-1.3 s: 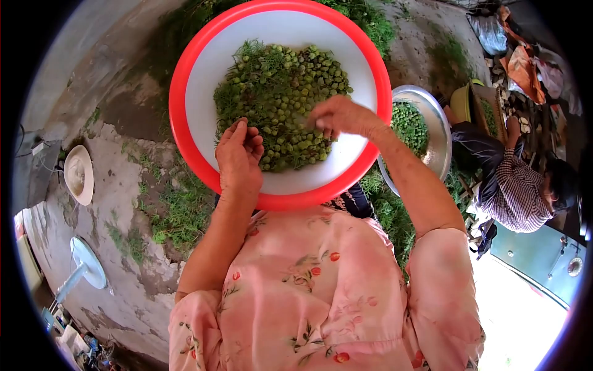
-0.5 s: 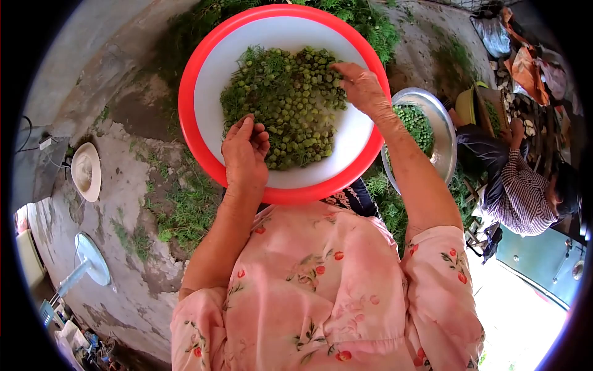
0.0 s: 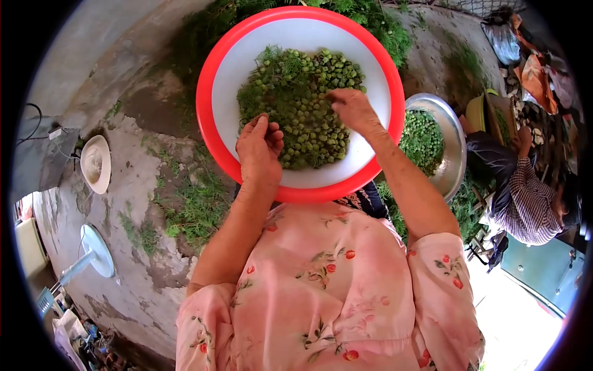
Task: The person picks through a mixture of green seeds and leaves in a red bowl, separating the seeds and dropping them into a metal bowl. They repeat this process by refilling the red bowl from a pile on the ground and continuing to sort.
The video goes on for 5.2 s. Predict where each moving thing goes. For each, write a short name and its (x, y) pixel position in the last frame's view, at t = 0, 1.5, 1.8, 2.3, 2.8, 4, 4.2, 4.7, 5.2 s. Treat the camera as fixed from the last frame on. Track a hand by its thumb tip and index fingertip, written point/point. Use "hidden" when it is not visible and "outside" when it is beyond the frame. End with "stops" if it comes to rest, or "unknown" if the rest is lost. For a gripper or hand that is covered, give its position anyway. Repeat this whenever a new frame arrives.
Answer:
right hand: (332, 106)/(323, 95) (320, 120)/(324, 116) (323, 108)/(324, 113) (405, 130)/(402, 129) (334, 148)/(323, 141) (315, 154)/(311, 136) (324, 135)/(324, 132) (308, 158)/(308, 154) (369, 158)/(371, 158)

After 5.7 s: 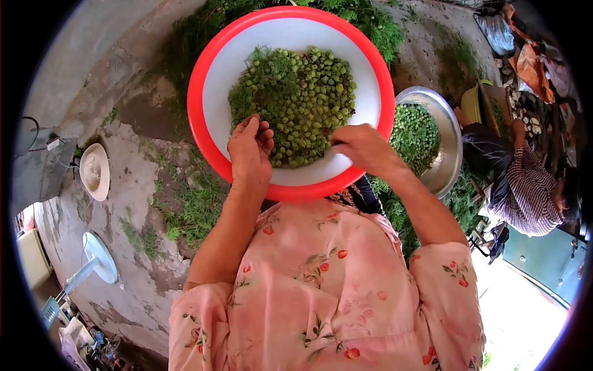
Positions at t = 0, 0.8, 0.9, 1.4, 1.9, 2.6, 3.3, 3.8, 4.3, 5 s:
left hand: (252, 119)/(256, 117) (257, 120)/(262, 118) (256, 120)/(261, 118) (252, 122)/(256, 119) (249, 122)/(253, 119) (251, 121)/(255, 119) (252, 125)/(255, 122) (253, 121)/(257, 118) (254, 121)/(258, 118) (271, 119)/(276, 117)
right hand: (338, 150)/(338, 142) (379, 155)/(375, 152) (389, 168)/(386, 163) (304, 172)/(293, 172) (333, 113)/(321, 102) (313, 159)/(300, 156) (338, 198)/(339, 192) (355, 137)/(347, 133) (342, 128)/(342, 129) (336, 129)/(338, 130)

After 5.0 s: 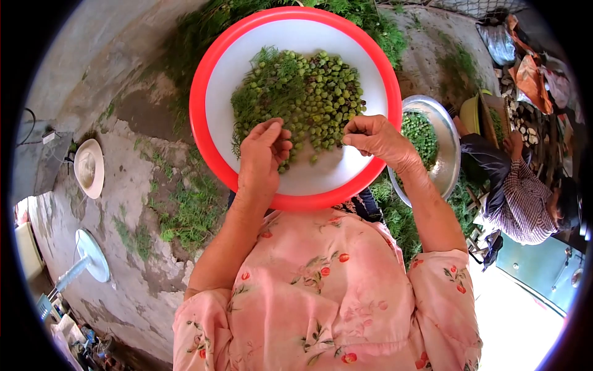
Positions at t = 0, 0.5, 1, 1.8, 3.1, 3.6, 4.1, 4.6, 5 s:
left hand: (276, 125)/(281, 122) (315, 158)/(317, 153) (315, 156)/(320, 154) (312, 152)/(317, 148) (313, 156)/(316, 151) (303, 145)/(309, 142) (277, 131)/(279, 124) (306, 145)/(309, 145) (316, 165)/(318, 161)
right hand: (344, 138)/(345, 139) (351, 179)/(353, 177) (368, 137)/(363, 133) (359, 119)/(350, 112) (355, 152)/(358, 153) (374, 131)/(372, 127) (347, 121)/(347, 118) (312, 153)/(301, 147) (388, 160)/(381, 148)

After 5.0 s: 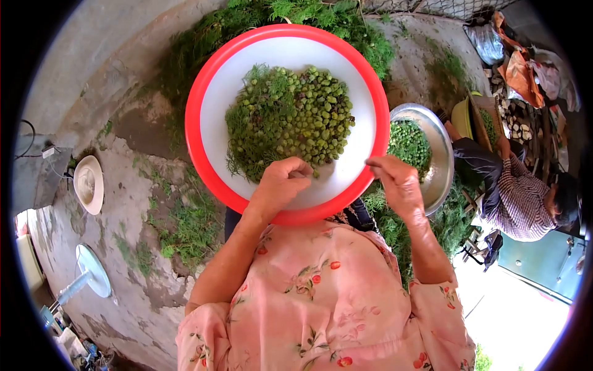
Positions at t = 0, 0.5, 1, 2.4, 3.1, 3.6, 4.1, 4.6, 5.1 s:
left hand: (308, 179)/(310, 175) (300, 167)/(305, 165) (290, 156)/(295, 153) (307, 172)/(308, 165) (257, 143)/(257, 137) (253, 144)/(253, 138) (267, 146)/(266, 140) (302, 162)/(303, 159) (308, 167)/(309, 168)
right hand: (376, 170)/(369, 159) (347, 105)/(344, 95) (341, 86)/(338, 81) (357, 154)/(356, 153) (302, 151)/(296, 137) (298, 157)/(299, 150) (308, 147)/(307, 146) (313, 154)/(312, 153) (311, 167)/(309, 160)

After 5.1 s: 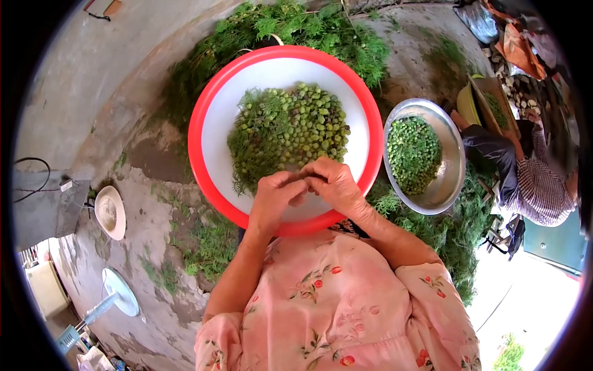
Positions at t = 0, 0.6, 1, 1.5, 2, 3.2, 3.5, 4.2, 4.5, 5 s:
left hand: (303, 182)/(305, 182) (318, 196)/(319, 192) (312, 191)/(314, 178) (285, 170)/(288, 166) (288, 171)/(290, 166) (276, 164)/(277, 158) (243, 147)/(244, 140) (236, 148)/(238, 143) (235, 150)/(237, 145) (237, 153)/(240, 147)
right hand: (307, 181)/(304, 175) (348, 187)/(347, 182) (390, 163)/(387, 155) (333, 144)/(336, 144) (324, 155)/(326, 151) (357, 150)/(364, 135) (356, 147)/(363, 131) (361, 138)/(373, 114) (306, 156)/(298, 146) (280, 180)/(280, 174)

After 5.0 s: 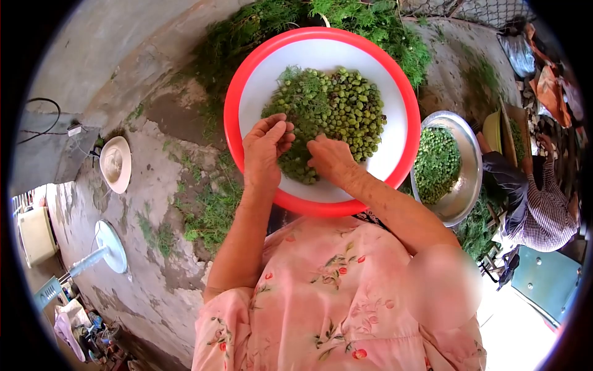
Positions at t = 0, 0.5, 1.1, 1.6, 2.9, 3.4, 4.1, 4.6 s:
small green sprig with seeds: hidden (319, 142) (314, 140) (313, 141) (342, 128) (348, 133) hidden hidden
left hand: (281, 123)/(284, 117) (290, 128)/(292, 122) (312, 150)/(310, 136) (308, 149)/(310, 137) (316, 150)/(315, 144) (321, 157)/(321, 145) (324, 160)/(326, 151) (294, 133)/(295, 124)
right hand: (313, 161)/(314, 154) (321, 142)/(320, 142) (317, 140)/(314, 133) (315, 145)/(312, 139) (342, 124)/(342, 123) (348, 135)/(345, 131) (460, 164)/(460, 157) (345, 144)/(341, 134)

